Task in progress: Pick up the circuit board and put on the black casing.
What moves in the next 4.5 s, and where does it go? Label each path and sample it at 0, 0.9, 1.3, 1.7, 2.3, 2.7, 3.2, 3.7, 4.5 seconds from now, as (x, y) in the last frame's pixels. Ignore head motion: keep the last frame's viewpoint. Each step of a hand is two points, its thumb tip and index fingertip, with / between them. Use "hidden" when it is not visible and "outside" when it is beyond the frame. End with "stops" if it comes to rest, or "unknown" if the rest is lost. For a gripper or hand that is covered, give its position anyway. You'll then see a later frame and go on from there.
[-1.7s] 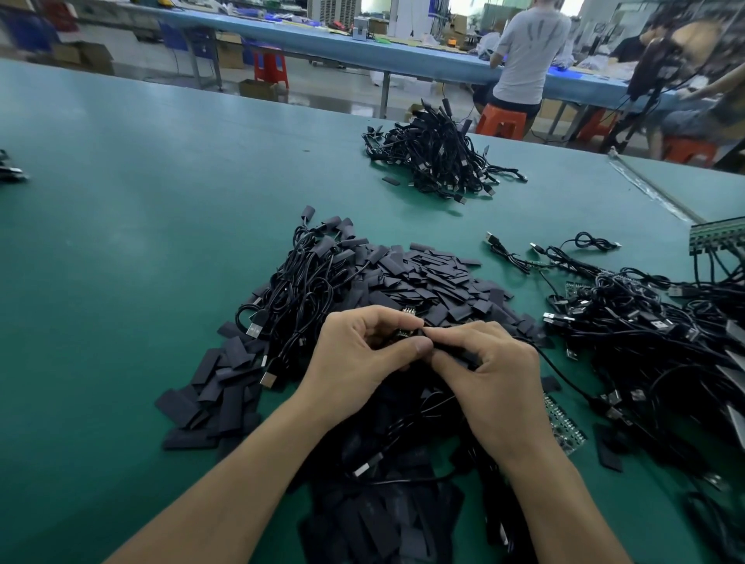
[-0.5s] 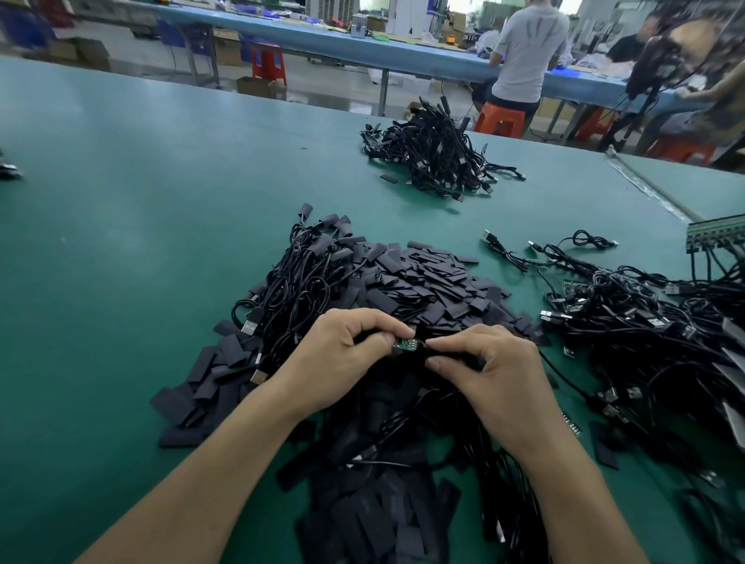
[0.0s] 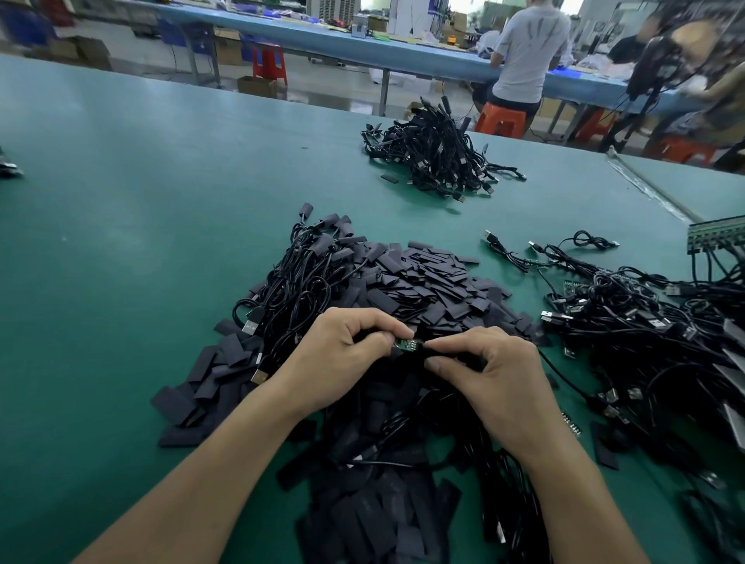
left hand: (387, 333)/(413, 336) (389, 340)/(411, 342) (394, 346)/(407, 345) (394, 342)/(407, 341) (393, 341)/(407, 339) (393, 339)/(408, 338) (399, 341)/(398, 332) (397, 343)/(398, 340) (396, 357)/(395, 352)
right hand: (425, 366)/(422, 344) (422, 365)/(419, 342) (427, 365)/(425, 339) (426, 363)/(428, 342) (426, 359)/(430, 335) (428, 357)/(425, 332) (424, 356)/(420, 331) (420, 359)/(425, 330) (410, 366)/(415, 337)

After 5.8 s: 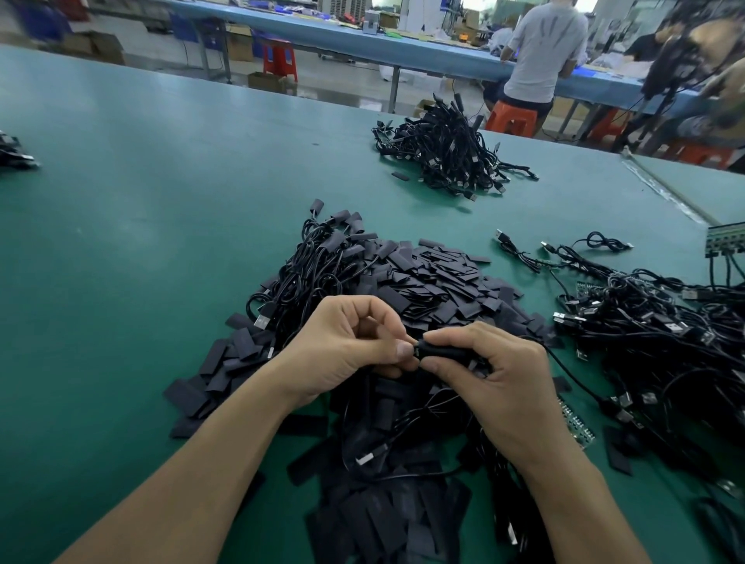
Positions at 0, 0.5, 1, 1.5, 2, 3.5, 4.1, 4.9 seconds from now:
small circuit board with black USB cable: (416, 350) (417, 352) (412, 336) (410, 334) (411, 325) (371, 337) (273, 295) (305, 284)
black sleeve casing: (445, 352) (447, 355) (435, 329) (431, 325) (433, 315) hidden hidden hidden
left hand: (414, 352)/(403, 338) (409, 354)/(395, 340) (406, 341)/(388, 331) (403, 339)/(384, 330) (401, 327)/(378, 321) (405, 334)/(381, 344) (283, 297)/(272, 281) (382, 360)/(357, 362)
right hand: (421, 364)/(424, 338) (422, 363)/(426, 337) (433, 342)/(448, 304) (429, 344)/(444, 307) (445, 333)/(449, 308) (441, 379)/(439, 347) (431, 383)/(443, 354) (546, 301)/(528, 303)

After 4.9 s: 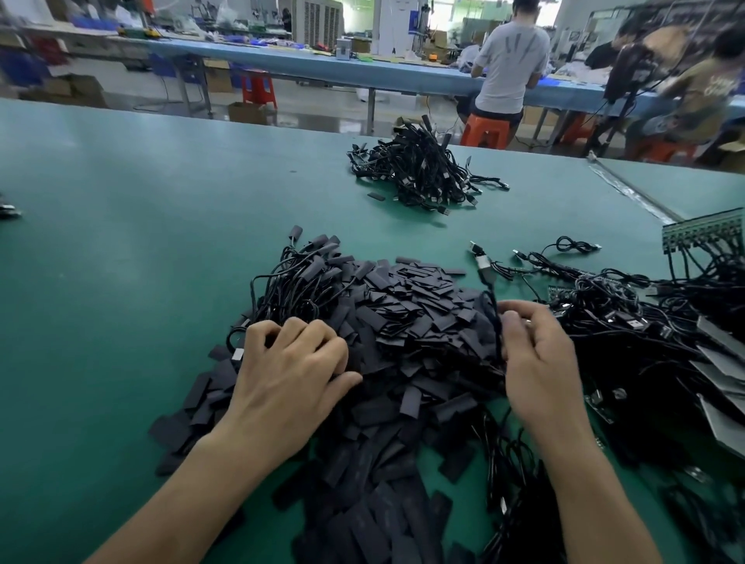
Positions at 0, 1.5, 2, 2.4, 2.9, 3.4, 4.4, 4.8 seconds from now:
green circuit board strip with cables: hidden hidden (511, 344) (490, 347) (469, 349) (451, 362) (431, 376) (500, 359)
small circuit board with black USB cable: hidden hidden (490, 339) (464, 343) (439, 343) (426, 357) (415, 358) (375, 321)
left hand: (359, 378)/(334, 382) (414, 353)/(421, 345) (421, 353)/(450, 358) (401, 319)/(433, 358) (439, 340)/(440, 356) (427, 350)/(431, 366) (425, 347)/(424, 358) (374, 289)/(383, 304)
right hand: (506, 309)/(489, 312) (503, 354)/(482, 334) (493, 342)/(500, 341) (481, 340)/(475, 341) (451, 340)/(439, 344) (433, 350)/(423, 357) (424, 353)/(404, 356) (491, 345)/(488, 327)

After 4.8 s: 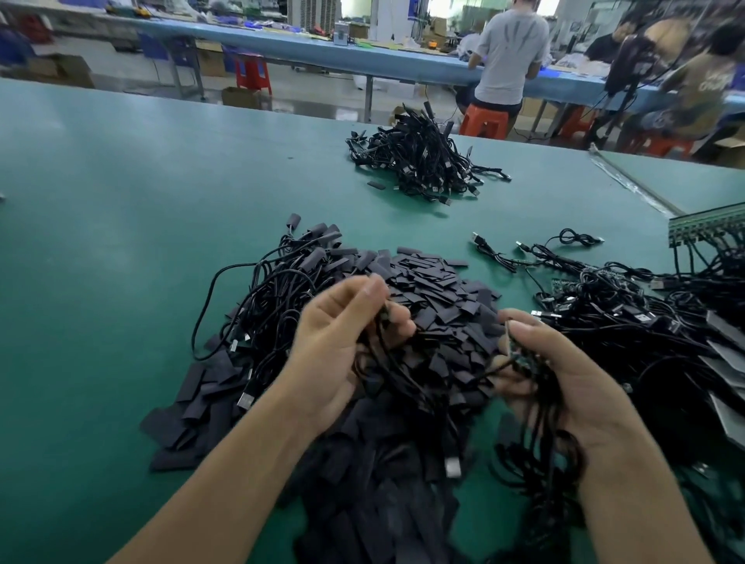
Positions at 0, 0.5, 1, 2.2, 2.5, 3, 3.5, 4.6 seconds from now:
green circuit board strip with cables: (518, 355) (560, 367) hidden (572, 393) stops
small circuit board with black USB cable: (383, 313) (267, 269) (322, 250) (398, 318) (403, 322) (373, 314) (332, 311) (388, 323)
left hand: (382, 280)/(391, 296) (231, 242)/(242, 252) (326, 257)/(346, 232) (406, 333)/(404, 343) (410, 348)/(412, 341) (400, 326)/(401, 333) (370, 286)/(370, 340) (409, 341)/(411, 357)
right hand: (503, 339)/(498, 320) (526, 351)/(540, 341) (524, 345)/(533, 321) (425, 348)/(426, 344) (414, 357)/(415, 335) (414, 362)/(419, 333) (423, 358)/(426, 332) (405, 368)/(406, 339)

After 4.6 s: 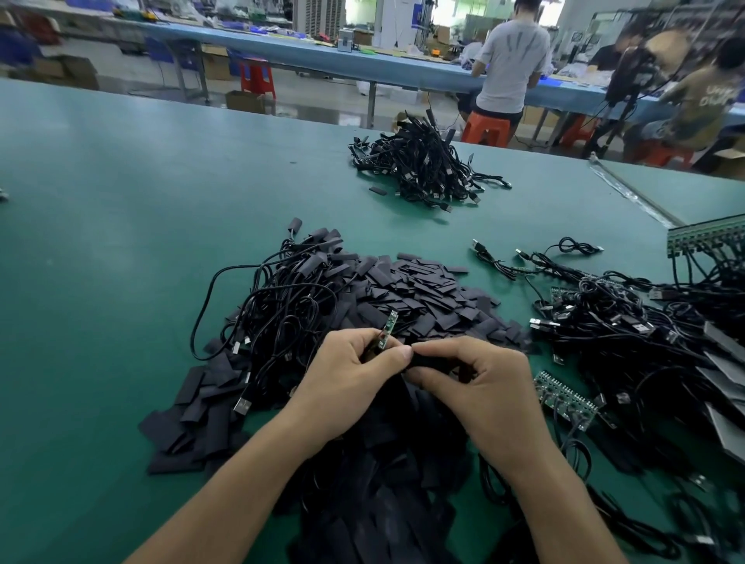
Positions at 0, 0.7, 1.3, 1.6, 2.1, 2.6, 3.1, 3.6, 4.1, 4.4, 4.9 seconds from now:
small circuit board with black USB cable: (388, 329) (385, 321) (407, 356) (407, 356) (407, 360) (407, 367) (407, 364) (403, 350) (403, 364) stops
left hand: (409, 348)/(410, 364) (379, 321)/(386, 353) (394, 348)/(408, 353) (391, 347)/(404, 352) (395, 351)/(406, 358) (398, 353)/(409, 363) (402, 357)/(403, 345) (390, 349)/(393, 359) (392, 360)/(392, 375) stops
right hand: (405, 375)/(406, 346) (419, 361)/(424, 341) (432, 371)/(430, 339) (430, 374)/(427, 350) (426, 377)/(425, 347) (423, 383)/(421, 356) (408, 379)/(407, 360) (420, 374)/(426, 337) (418, 378)/(421, 354) (411, 377)/(414, 354) (413, 366)/(413, 354)

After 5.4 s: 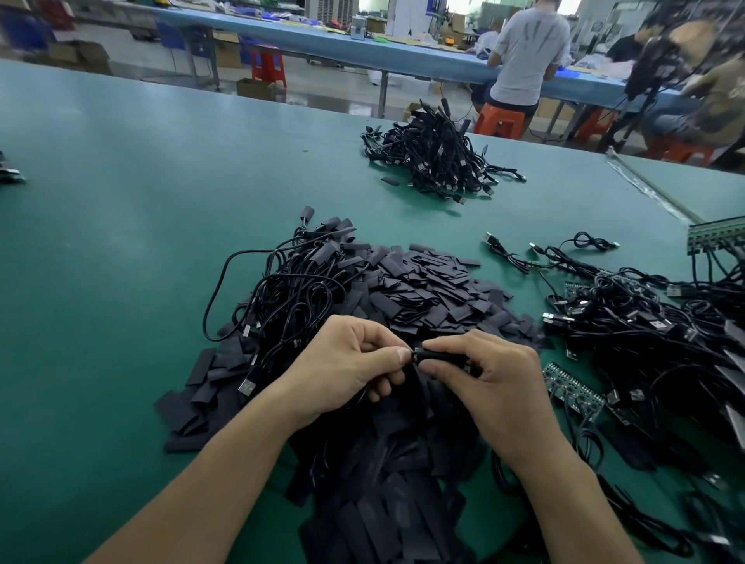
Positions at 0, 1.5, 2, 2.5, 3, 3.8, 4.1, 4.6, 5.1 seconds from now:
green circuit board strip with cables: (574, 392) (574, 392) (565, 366) (559, 349) (515, 335) (492, 349) (559, 362) hidden hidden
small circuit board with black USB cable: (413, 355) (405, 345) (305, 215) (325, 241) hidden hidden hidden hidden hidden
black sleeve casing: (441, 358) (424, 334) (324, 212) hidden hidden hidden hidden hidden hidden
small circuit board with black USB cable: hidden hidden hidden hidden (475, 329) (461, 335) (390, 277) (381, 290) (406, 314)
left hand: (404, 354)/(409, 362) (400, 345)/(405, 355) (305, 214)/(310, 223) (334, 242)/(337, 224) (477, 334)/(471, 335) (462, 323)/(470, 335) (390, 251)/(398, 262) (376, 300)/(388, 284) (390, 316)/(409, 303)
right hand: (421, 367)/(422, 344) (430, 344)/(437, 312) (541, 355)/(534, 342) (533, 359)/(526, 330) (484, 329)/(486, 315) (468, 325)/(464, 332) (524, 341)/(538, 345) (471, 344)/(488, 314) (492, 344)/(486, 327)

